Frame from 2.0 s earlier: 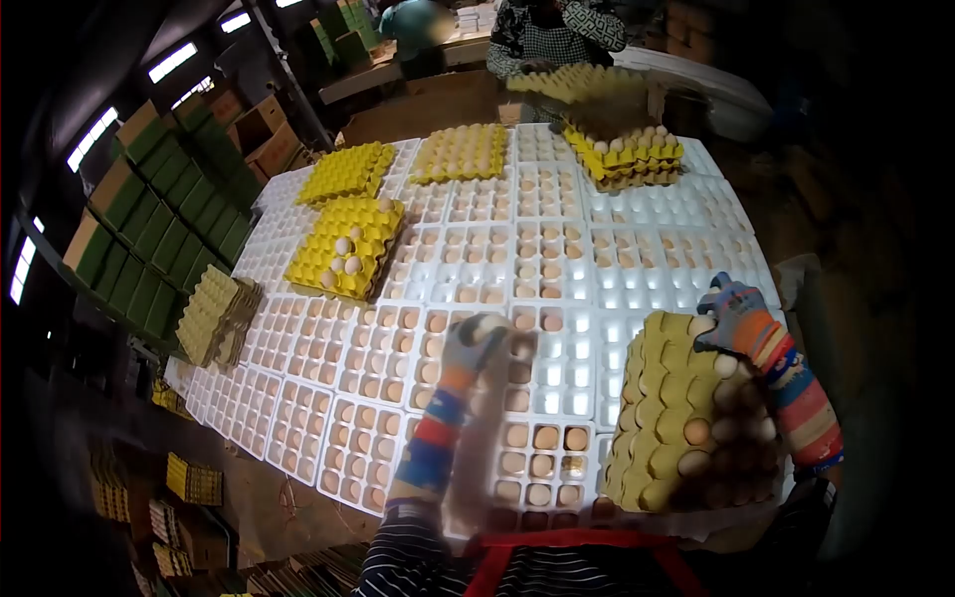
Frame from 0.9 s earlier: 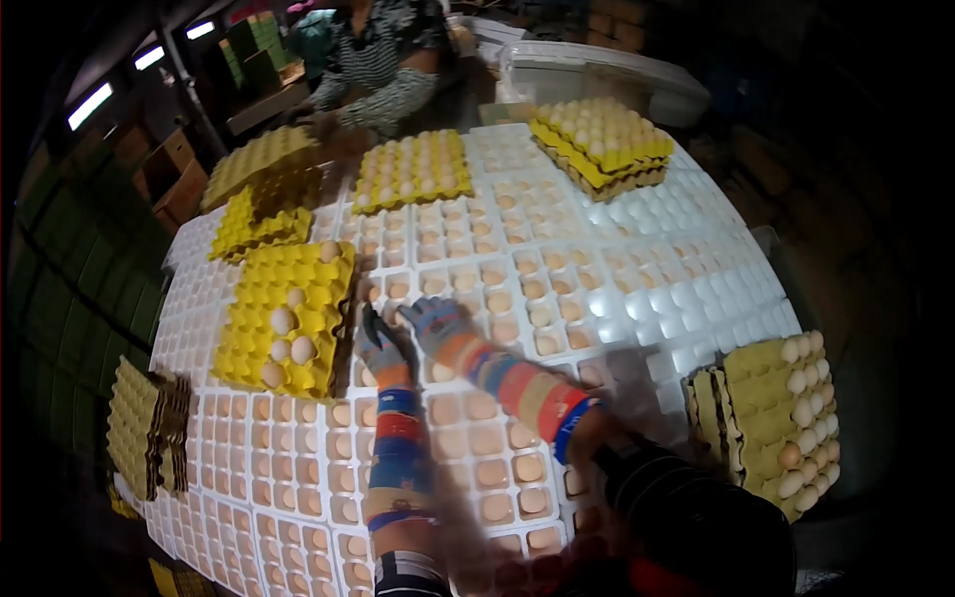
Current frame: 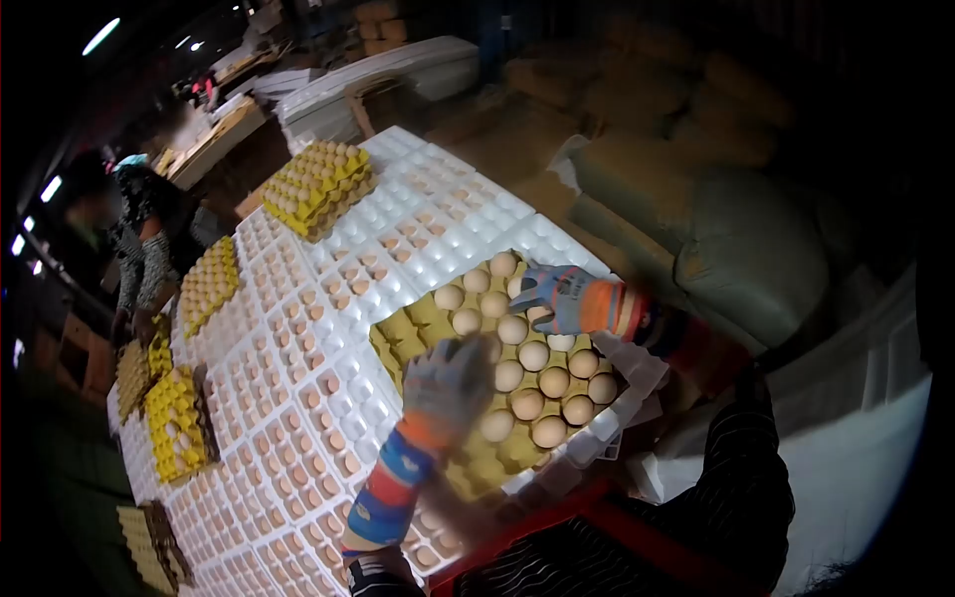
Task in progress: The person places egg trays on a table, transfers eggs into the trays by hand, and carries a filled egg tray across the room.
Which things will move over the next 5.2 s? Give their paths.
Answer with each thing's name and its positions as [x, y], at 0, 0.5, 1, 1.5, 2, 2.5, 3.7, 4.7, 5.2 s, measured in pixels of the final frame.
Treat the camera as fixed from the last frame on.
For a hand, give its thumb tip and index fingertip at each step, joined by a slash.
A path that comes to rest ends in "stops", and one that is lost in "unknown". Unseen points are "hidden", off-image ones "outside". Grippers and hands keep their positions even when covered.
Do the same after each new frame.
cream egg: [507, 376] [507, 376] [507, 376] [507, 376] [507, 376] [507, 376] [507, 376] [449, 389] [419, 394]
left hand: [488, 386]/[481, 343] [446, 336]/[451, 314] [496, 434]/[490, 408] [489, 402]/[469, 381] [330, 349]/[320, 343] [321, 304]/[321, 296] [435, 288]/[426, 270] [540, 371]/[526, 341] [424, 416]/[397, 394]
right hand: [536, 331]/[515, 310] [512, 337]/[503, 321] [500, 312]/[491, 295] [485, 334]/[463, 309] [357, 321]/[357, 295] [359, 298]/[360, 290] [492, 268]/[486, 248] [522, 290]/[508, 265] [492, 304]/[477, 280]

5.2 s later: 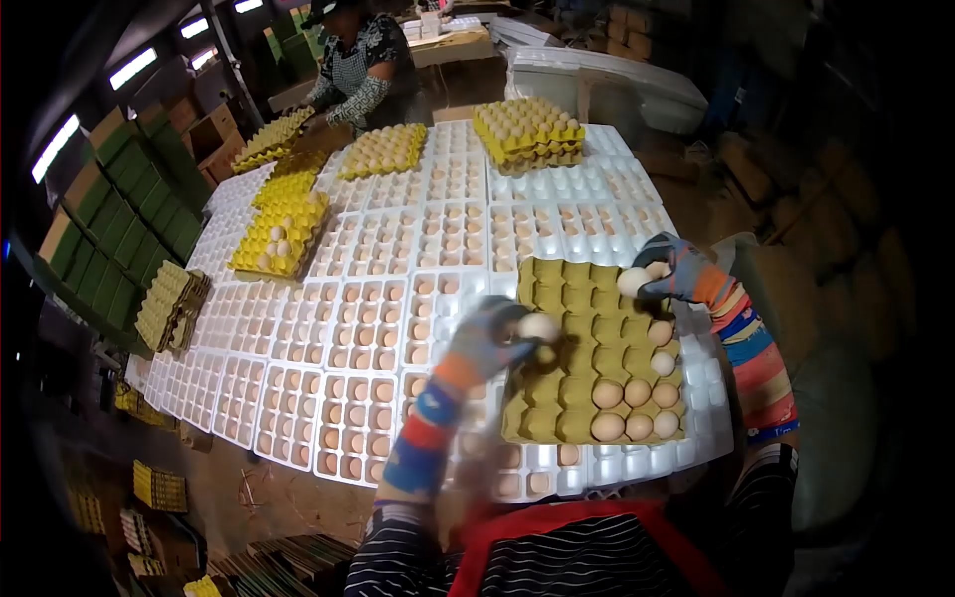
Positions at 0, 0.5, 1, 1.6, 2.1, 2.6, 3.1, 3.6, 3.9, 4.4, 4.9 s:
stack of cardboard trays with eggs: [555, 391] [555, 391] [555, 391] [555, 391] [555, 391] [555, 391] [555, 391] [555, 391] [568, 355] [576, 370] [576, 370]
brown egg: [607, 394] [607, 394] [607, 394] [607, 394] [607, 394] [554, 361] hidden hidden hidden hidden hidden
light brown egg: [607, 427] [607, 427] [607, 427] [607, 427] [607, 427] [607, 427] [594, 403] hidden hidden hidden hidden
brown egg: [666, 394] [666, 394] [666, 394] [666, 394] [666, 394] [666, 394] [662, 395] [688, 372] hidden hidden hidden
cream egg: [666, 424] [666, 424] [666, 424] [666, 424] [666, 424] [666, 424] [666, 424] [666, 424] [691, 385] [714, 341] hidden
left hand: [534, 343]/[523, 314] [450, 308]/[444, 291] [437, 322]/[438, 313] [443, 340]/[440, 323] [601, 421]/[615, 379] [570, 376]/[575, 353] [606, 423]/[608, 388] [639, 443]/[644, 407] [649, 439]/[652, 405] [722, 373]/[715, 354] [675, 326]/[667, 311]
right hand: [639, 297]/[638, 273] [473, 295]/[476, 282] [475, 289]/[475, 280] [467, 326]/[472, 316] [683, 371]/[676, 348] [675, 361]/[665, 340] [664, 404]/[653, 378] [693, 389]/[673, 358] [650, 421]/[644, 402] [712, 354]/[714, 333] [698, 312]/[694, 305]

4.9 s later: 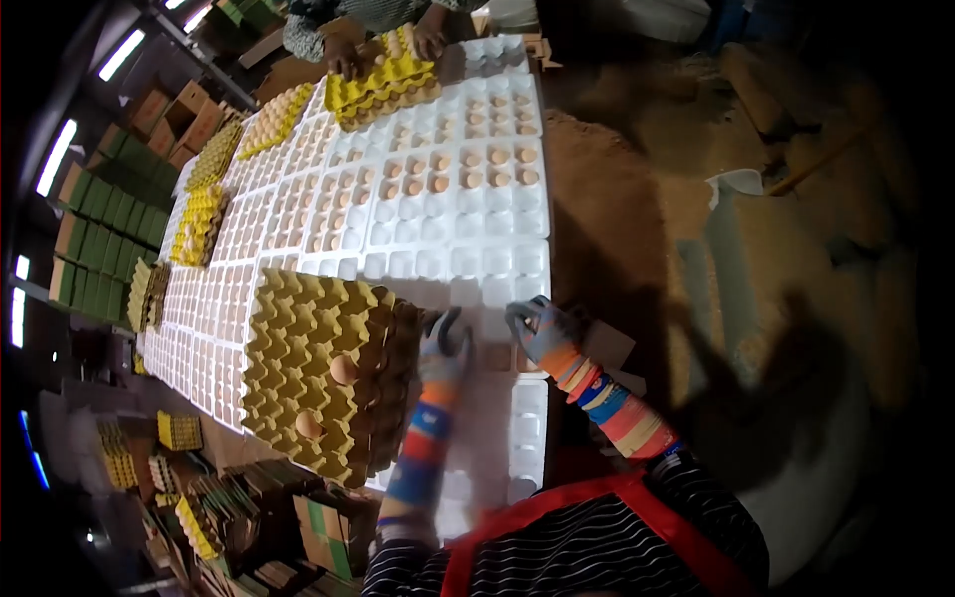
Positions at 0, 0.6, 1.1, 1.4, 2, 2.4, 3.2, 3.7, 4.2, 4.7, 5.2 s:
olive cardboard egg tray: [316, 373] [316, 373] [316, 373] [326, 360] [193, 346] [215, 344] stops
brown egg: [345, 369] [336, 371] [417, 305] [461, 271] [431, 271] hidden hidden hidden hidden hidden hidden
left hand: [472, 334]/[467, 311] [325, 429]/[296, 402] [364, 442]/[327, 421] [307, 449]/[282, 443] [199, 422]/[194, 415] [372, 457]/[345, 434] [351, 438]/[339, 411] [358, 407]/[351, 376] [493, 297]/[485, 273] [470, 255]/[462, 238] [523, 286]/[516, 267]
right hand: [514, 320]/[513, 307] [349, 384]/[334, 352] [378, 440]/[357, 408] [452, 288]/[459, 264] [416, 312]/[404, 292] [369, 313]/[370, 306] [360, 320]/[344, 316] [423, 298]/[416, 255] [552, 269]/[545, 248] [520, 216]/[510, 202] [561, 254]/[549, 245]

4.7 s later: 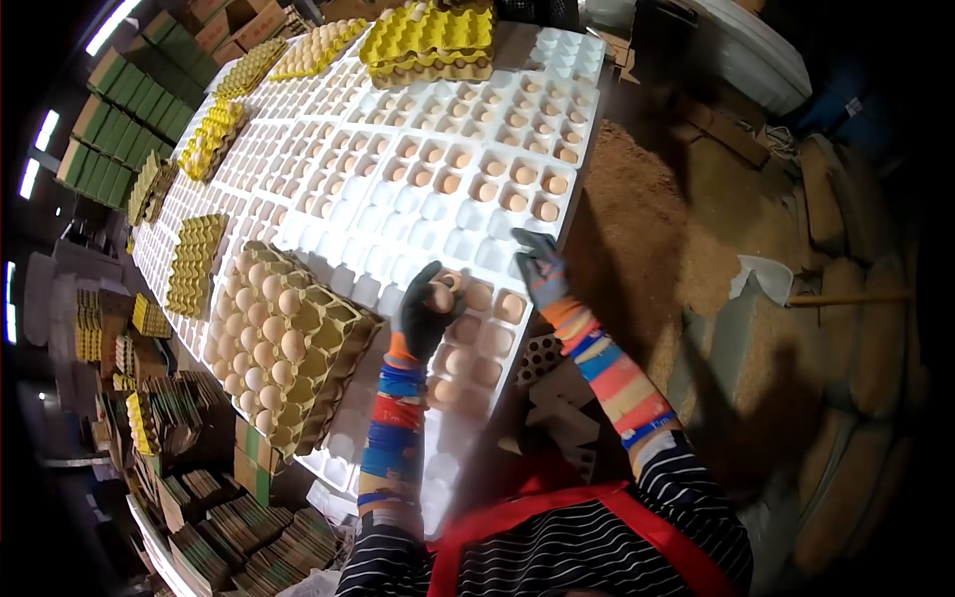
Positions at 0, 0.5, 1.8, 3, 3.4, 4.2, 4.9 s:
left hand: [445, 288]/[445, 263] [488, 339]/[489, 318] [501, 349]/[508, 339] [308, 366]/[284, 330] [267, 388]/[261, 373] [249, 413]/[234, 382] [233, 409]/[225, 391]
right hand: [516, 259]/[512, 241] [544, 318]/[534, 305] [520, 351]/[519, 323] [309, 317]/[311, 288] [279, 293]/[281, 269] [295, 318]/[268, 304] [271, 340]/[252, 320]

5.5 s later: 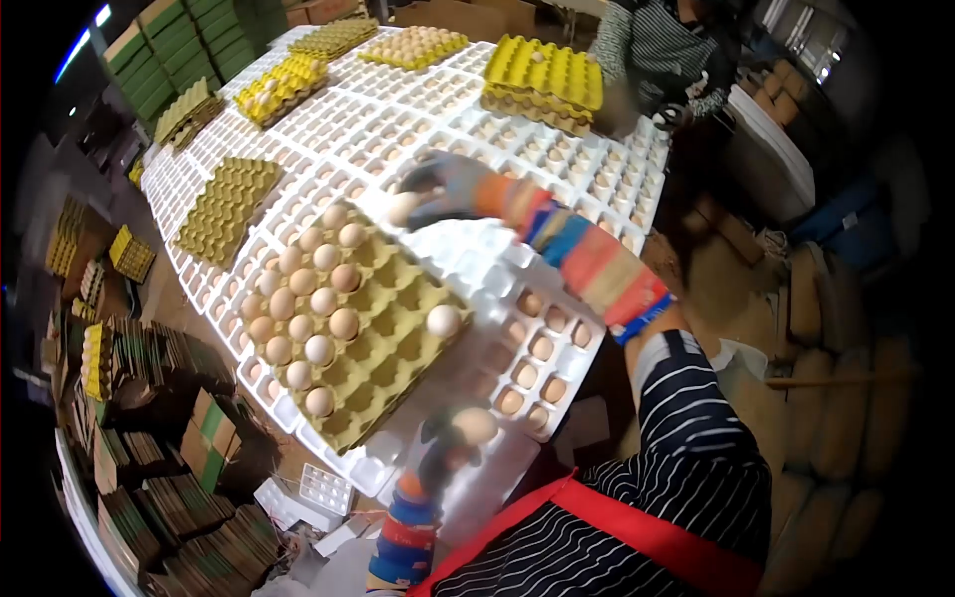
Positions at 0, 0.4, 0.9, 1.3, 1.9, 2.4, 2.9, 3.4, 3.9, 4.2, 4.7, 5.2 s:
left hand: [466, 430]/[478, 404] [561, 279]/[546, 260] [591, 252]/[585, 231] [580, 224]/[575, 209] [350, 343]/[330, 297] [310, 308]/[304, 304] [299, 276]/[287, 250] [331, 251]/[308, 244] [440, 202]/[422, 187] [464, 221]/[452, 207] [508, 222]/[497, 214] [574, 272]/[569, 241]
right hand: [421, 230]/[413, 198] [567, 263]/[563, 243] [610, 240]/[609, 227] [638, 273]/[639, 262] [404, 258]/[381, 229] [355, 230]/[352, 226] [355, 248]/[334, 228] [340, 218]/[327, 202] [449, 183]/[444, 172] [467, 165]/[460, 160] [519, 179]/[512, 168] [482, 210]/[478, 201]

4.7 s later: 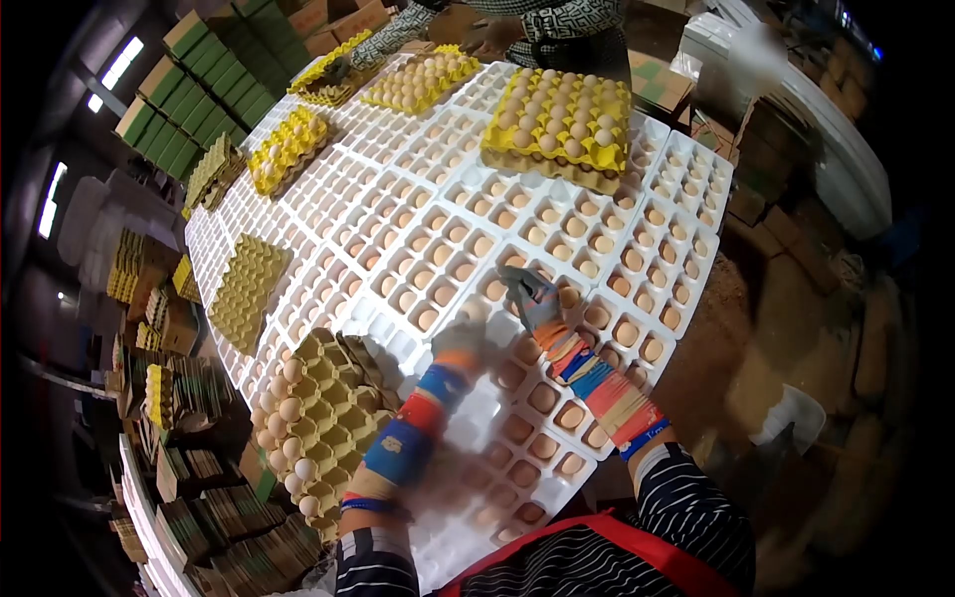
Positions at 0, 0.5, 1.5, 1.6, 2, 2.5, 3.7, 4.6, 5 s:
stack of cardboard trays with eggs: [328, 428] [328, 428] [312, 453] stops
left hand: [495, 340]/[486, 327] [530, 449]/[525, 417] [235, 478]/[235, 462] [258, 489]/[260, 472] [272, 510]/[270, 488] [296, 479]/[297, 472] [391, 574]/[392, 564] [268, 452]/[267, 446] [230, 426]/[236, 402]
right hand: [512, 283]/[504, 269] [472, 319]/[470, 306] [285, 437]/[287, 422] [295, 461]/[287, 443] [276, 453]/[273, 429] [428, 530]/[441, 518] [487, 558]/[505, 550] [270, 433]/[277, 411] [296, 375]/[309, 357]

